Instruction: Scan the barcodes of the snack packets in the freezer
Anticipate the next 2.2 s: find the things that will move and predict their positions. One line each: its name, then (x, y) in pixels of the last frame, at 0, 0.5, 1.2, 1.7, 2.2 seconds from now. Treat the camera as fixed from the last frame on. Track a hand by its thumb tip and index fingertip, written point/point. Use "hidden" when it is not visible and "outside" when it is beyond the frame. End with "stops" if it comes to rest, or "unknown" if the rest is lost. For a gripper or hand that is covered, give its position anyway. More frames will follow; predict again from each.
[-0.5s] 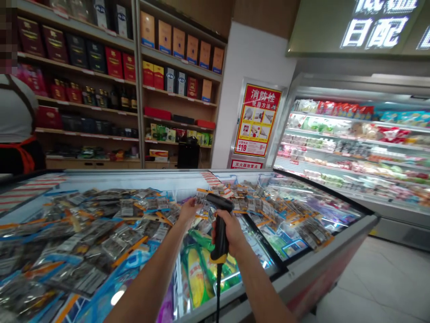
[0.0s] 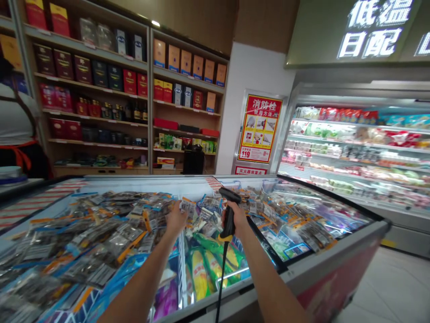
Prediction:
black and yellow barcode scanner: (229, 212) (239, 211) (236, 214) (227, 224) (226, 226)
clear snack packet: (187, 211) (163, 205) hidden hidden hidden
blue-edged snack packet: hidden hidden (206, 203) (196, 192) hidden
left hand: (185, 211)/(183, 201) (179, 208)/(178, 203) (207, 196)/(203, 193) (189, 195)/(189, 194) unknown
right hand: (228, 201)/(226, 206) (240, 203)/(237, 206) (238, 203)/(233, 206) (225, 210)/(221, 216) (224, 212)/(220, 218)

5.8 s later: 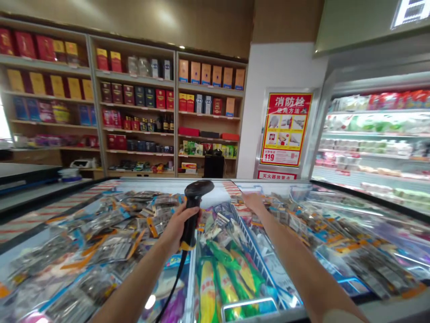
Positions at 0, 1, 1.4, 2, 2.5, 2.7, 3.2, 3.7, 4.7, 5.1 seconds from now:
black and yellow barcode scanner: (192, 211) (201, 224) (202, 226) (202, 226) (199, 221) (185, 206) (201, 211) (208, 221) (151, 201) (158, 201)
clear snack packet with barcode label: hidden (247, 202) (247, 201) (249, 205) (243, 207) (244, 204) (242, 208) (255, 206) (193, 215) (193, 215)
left hand: (200, 208)/(200, 210) (206, 214)/(207, 225) (207, 215)/(209, 226) (207, 214)/(210, 223) (205, 218)/(203, 228) (196, 207)/(193, 214) (207, 205)/(208, 215) (217, 218)/(212, 229) (162, 201)/(155, 216) (168, 202)/(159, 217)
right hand: (242, 192)/(243, 199) (245, 204)/(244, 201) (245, 204)/(245, 200) (247, 200)/(246, 203) (245, 206)/(245, 197) (246, 203)/(243, 194) (248, 204)/(246, 199) (256, 202)/(253, 198) (211, 207)/(211, 206) (227, 205)/(231, 201)

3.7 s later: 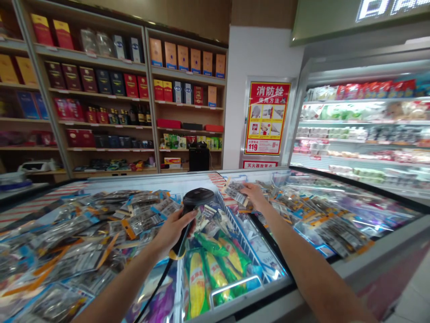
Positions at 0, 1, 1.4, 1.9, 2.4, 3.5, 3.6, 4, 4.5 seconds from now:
black and yellow barcode scanner: (189, 215) (122, 201) (132, 200) (173, 212) (180, 215) (183, 224) (182, 224) (170, 211) (129, 203)
clear snack packet with barcode label: (236, 194) (172, 211) (172, 211) hidden hidden hidden hidden hidden hidden
orange-edged snack packet: hidden hidden hidden (240, 204) (231, 196) (227, 196) (226, 197) (225, 197) (189, 207)
left hand: (199, 211)/(194, 222) (137, 200)/(129, 217) (144, 201)/(135, 217) (184, 208)/(178, 219) (190, 213)/(185, 225) (192, 213)/(191, 226) (193, 213)/(192, 226) (181, 207)/(176, 220) (146, 201)/(138, 218)
right hand: (240, 190)/(237, 187) (195, 201)/(195, 199) (212, 196)/(216, 192) (236, 207)/(239, 202) (237, 199)/(233, 190) (230, 199)/(229, 192) (230, 199)/(229, 193) (228, 200)/(227, 194) (202, 200)/(200, 197)

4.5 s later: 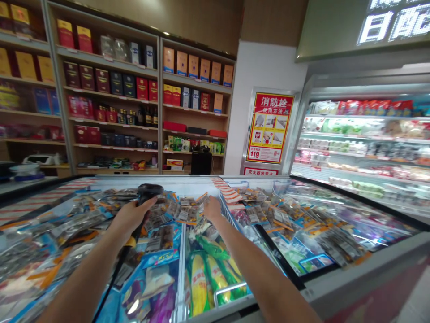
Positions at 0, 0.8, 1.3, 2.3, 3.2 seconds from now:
black and yellow barcode scanner: (144, 201) (183, 215) (187, 221) (194, 221) (165, 209)
blue-edged snack packet: hidden (256, 213) (236, 197) (230, 199) hidden
left hand: (159, 200)/(150, 215) (195, 209)/(188, 221) (197, 211)/(194, 226) (203, 210)/(201, 222) (177, 200)/(172, 212)
right hand: (207, 203)/(205, 200) (253, 210)/(260, 210) (239, 198)/(237, 193) (233, 201)/(231, 194) (211, 200)/(212, 198)

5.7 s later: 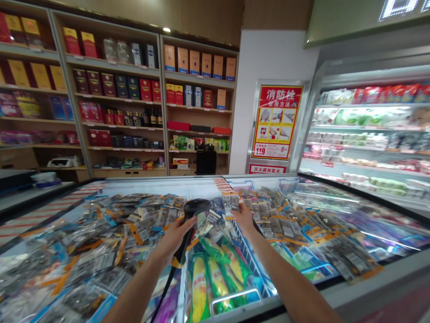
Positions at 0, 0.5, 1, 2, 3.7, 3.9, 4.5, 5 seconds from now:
black and yellow barcode scanner: (189, 224) (194, 228) (169, 214) (181, 217) (175, 219) (166, 216) (162, 213) (182, 223)
orange-edged snack packet: hidden hidden hidden (247, 206) (230, 204) (222, 205) (189, 209) hidden
left hand: (198, 216)/(195, 228) (202, 220)/(201, 236) (181, 214)/(174, 225) (191, 216)/(184, 227) (187, 213)/(182, 224) (179, 211)/(173, 222) (173, 210)/(169, 221) (192, 215)/(189, 227)

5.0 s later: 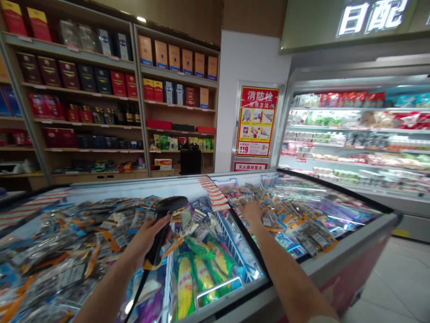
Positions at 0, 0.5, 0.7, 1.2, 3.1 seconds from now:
black and yellow barcode scanner: (163, 224) (167, 227) (169, 229) (167, 227) (184, 231)
orange-edged snack packet: (245, 205) (218, 200) (217, 202) (218, 203) hidden
left hand: (174, 216)/(171, 228) (176, 217)/(174, 230) (179, 219)/(178, 230) (177, 217)/(174, 228) (195, 223)/(191, 237)
right hand: (242, 205)/(248, 204) (221, 202)/(223, 200) stops

